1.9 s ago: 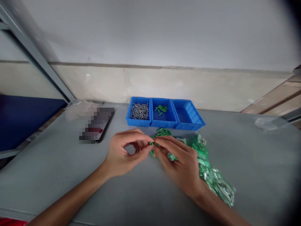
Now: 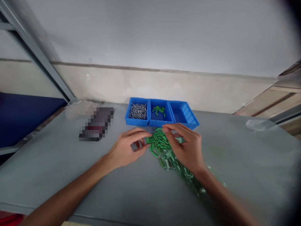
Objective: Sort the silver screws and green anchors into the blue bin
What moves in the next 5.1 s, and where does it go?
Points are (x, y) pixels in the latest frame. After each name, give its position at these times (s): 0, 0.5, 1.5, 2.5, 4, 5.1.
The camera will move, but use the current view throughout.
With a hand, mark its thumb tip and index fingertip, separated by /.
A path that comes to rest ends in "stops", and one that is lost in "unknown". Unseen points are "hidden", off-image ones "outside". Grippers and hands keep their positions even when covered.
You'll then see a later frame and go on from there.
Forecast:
green plastic anchor: (150, 141) (149, 138) (151, 140) (171, 122) hidden hidden
left hand: (147, 145)/(153, 138) (147, 145)/(157, 130) (148, 144)/(151, 145) (154, 152)/(159, 145) (147, 140)/(150, 138) (147, 140)/(152, 137)
right hand: (167, 131)/(163, 129) (152, 142)/(148, 138) (154, 141)/(153, 142) (173, 127)/(169, 121) (155, 139)/(151, 140) (155, 141)/(151, 139)

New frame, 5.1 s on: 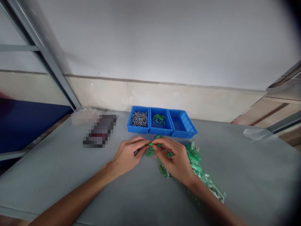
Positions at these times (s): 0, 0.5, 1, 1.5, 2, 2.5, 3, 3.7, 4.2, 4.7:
green plastic anchor: hidden hidden hidden hidden hidden hidden (148, 151) (150, 142) (150, 145) (150, 145)
left hand: (148, 147)/(153, 144) (147, 147)/(151, 146) (146, 147)/(151, 148) (147, 148)/(153, 146) (149, 147)/(153, 145) (151, 149)/(152, 147) (148, 153)/(151, 151) (148, 145)/(153, 143) (151, 148)/(151, 146) (149, 147)/(153, 144)
right hand: (156, 147)/(152, 145) (155, 147)/(152, 146) (154, 149)/(150, 146) (154, 150)/(150, 146) (156, 147)/(152, 144) (161, 142)/(157, 141) (176, 131)/(172, 125) (156, 146)/(151, 144) (154, 149)/(150, 149) (155, 148)/(150, 148)

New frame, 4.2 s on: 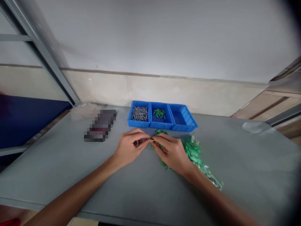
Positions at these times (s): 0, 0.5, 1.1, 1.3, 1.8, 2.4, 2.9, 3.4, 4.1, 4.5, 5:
green plastic anchor: hidden hidden hidden hidden hidden hidden hidden (156, 149) (149, 138) stops
left hand: (151, 141)/(151, 140) (150, 141)/(154, 137) (150, 139)/(154, 136) (150, 139)/(154, 137) (151, 149)/(156, 149) (150, 151)/(155, 152) (148, 151)/(156, 154) (153, 148)/(156, 149) (149, 135)/(149, 136) (151, 140)/(152, 135) (150, 141)/(153, 139)
right hand: (155, 142)/(150, 142) (155, 141)/(150, 142) (157, 140)/(152, 136) (159, 139)/(154, 136) (177, 121)/(175, 113) (167, 129)/(162, 126) (165, 132)/(160, 130) (164, 133)/(158, 132) (154, 141)/(150, 139) (156, 140)/(150, 139) (156, 140)/(150, 141)

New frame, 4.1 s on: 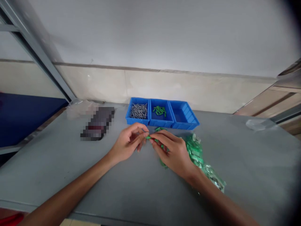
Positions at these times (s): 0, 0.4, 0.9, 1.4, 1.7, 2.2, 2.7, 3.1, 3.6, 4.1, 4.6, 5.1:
left hand: (149, 134)/(148, 134) (150, 139)/(152, 134) (150, 140)/(152, 138) (149, 140)/(153, 137) (150, 141)/(153, 135) (151, 146)/(155, 142) (150, 146)/(157, 146) (148, 143)/(157, 142) (145, 142)/(149, 141) (146, 140)/(150, 141) (150, 138)/(152, 134) (150, 140)/(153, 135)
right hand: (154, 141)/(150, 138) (156, 139)/(150, 138) (156, 139)/(150, 141) (156, 140)/(152, 142) (160, 133)/(156, 134) (176, 120)/(173, 116) (168, 126)/(163, 125) (167, 128)/(161, 127) (167, 129)/(161, 128) (165, 130)/(160, 129) (156, 138)/(152, 134) (154, 141)/(149, 137)

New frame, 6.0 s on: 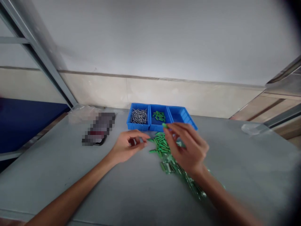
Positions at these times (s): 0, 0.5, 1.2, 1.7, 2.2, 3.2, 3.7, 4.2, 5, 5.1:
green plastic anchor: (153, 151) (154, 150) (151, 141) (149, 140) (152, 142) hidden hidden hidden hidden hidden
left hand: (149, 144)/(151, 140) (151, 151)/(155, 153) (148, 141)/(150, 143) (149, 143)/(147, 137) (152, 146)/(153, 145) (150, 146)/(153, 147) (148, 141)/(151, 142) (147, 138)/(148, 137) (149, 140)/(153, 138) (150, 140)/(153, 139)
right hand: (165, 132)/(162, 126) (173, 129)/(169, 124) (161, 140)/(155, 137) (153, 145)/(150, 141) (155, 145)/(151, 142) (175, 115)/(173, 103) (180, 132)/(176, 131) (160, 130)/(157, 129) (157, 143)/(150, 139) (157, 142)/(150, 139)

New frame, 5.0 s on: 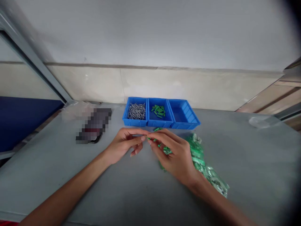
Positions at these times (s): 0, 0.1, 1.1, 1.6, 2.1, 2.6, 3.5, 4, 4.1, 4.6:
green plastic anchor: (149, 138) (149, 138) (169, 119) hidden hidden hidden hidden hidden hidden hidden
green plastic anchor: hidden hidden hidden hidden (156, 152) (147, 135) (152, 133) (152, 137) (152, 137) (152, 134)
left hand: (146, 137)/(150, 135) (146, 138)/(151, 136) (150, 140)/(150, 140) (164, 169)/(164, 159) (154, 153)/(157, 155) (148, 132)/(149, 137) (149, 133)/(151, 134) (153, 139)/(155, 138) (154, 140)/(155, 138) (152, 138)/(153, 139)
right hand: (154, 141)/(146, 136) (154, 140)/(146, 137) (172, 125)/(169, 117) (174, 126)/(170, 118) (170, 129)/(164, 124) (159, 138)/(152, 134) (158, 138)/(154, 133) (156, 139)/(150, 136) (156, 139)/(150, 136) (159, 135)/(156, 135)

